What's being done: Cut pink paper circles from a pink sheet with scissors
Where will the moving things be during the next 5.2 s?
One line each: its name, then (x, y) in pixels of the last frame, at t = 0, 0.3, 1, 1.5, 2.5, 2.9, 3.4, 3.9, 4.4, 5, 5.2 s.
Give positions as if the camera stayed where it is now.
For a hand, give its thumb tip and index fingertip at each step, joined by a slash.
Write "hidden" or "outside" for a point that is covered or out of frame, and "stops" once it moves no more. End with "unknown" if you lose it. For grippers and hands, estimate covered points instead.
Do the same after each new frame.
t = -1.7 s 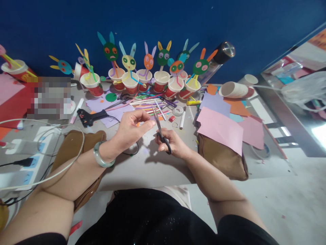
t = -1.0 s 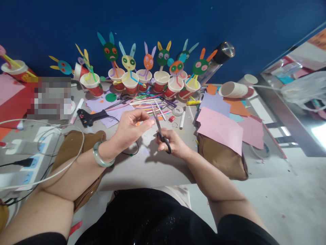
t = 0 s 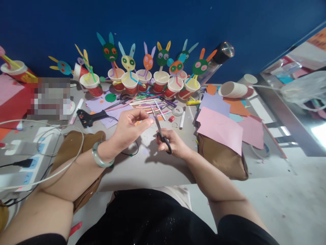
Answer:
black-handled scissors: (160, 130) (160, 130) (161, 127) (179, 120) (159, 124) (164, 121) (163, 118) (163, 118) (162, 121) (178, 116) (177, 115)
small lilac paper circle: (152, 118) (152, 118) (152, 117) (158, 126) hidden hidden hidden hidden (157, 129) (161, 126) (161, 127)
left hand: (153, 121)/(147, 124) (152, 120)/(148, 123) (152, 119)/(147, 123) (157, 126)/(158, 131) (147, 130)/(147, 130) (144, 137)/(145, 135) (143, 136)/(144, 136) (143, 136)/(142, 138) (157, 131)/(154, 128) (158, 116)/(159, 122) (166, 130)/(159, 127)
right hand: (158, 149)/(162, 146) (158, 148)/(162, 146) (159, 144)/(161, 144) (162, 128)/(161, 129) (162, 131)/(168, 131) (164, 127)/(169, 128) (161, 127)/(165, 128) (161, 128)/(166, 128) (155, 131)/(158, 131) (161, 126)/(164, 128) (162, 127)/(164, 128)

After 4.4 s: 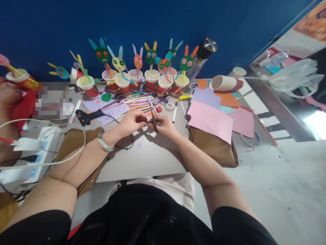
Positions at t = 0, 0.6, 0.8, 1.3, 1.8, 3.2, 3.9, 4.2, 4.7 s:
black-handled scissors: (153, 116) (165, 109) (164, 108) (165, 108) (166, 109) (169, 111) (167, 109) (165, 109) (155, 120)
small lilac paper circle: (149, 122) (151, 119) (151, 120) (151, 120) (152, 120) (153, 121) (152, 120) (152, 121) (142, 112)
left hand: (149, 124)/(146, 122) (147, 110)/(149, 116) (155, 122)/(150, 120) (150, 117)/(148, 122) (154, 121)/(149, 124) (153, 121)/(151, 122) (152, 123)/(150, 122) (153, 121)/(149, 124) (142, 113)/(138, 115)
right hand: (146, 125)/(150, 125) (150, 119)/(154, 121) (151, 120)/(154, 122) (150, 120)/(154, 122) (152, 120)/(153, 121) (153, 120)/(153, 116) (152, 119)/(156, 122) (151, 120)/(156, 124) (155, 133)/(160, 133)

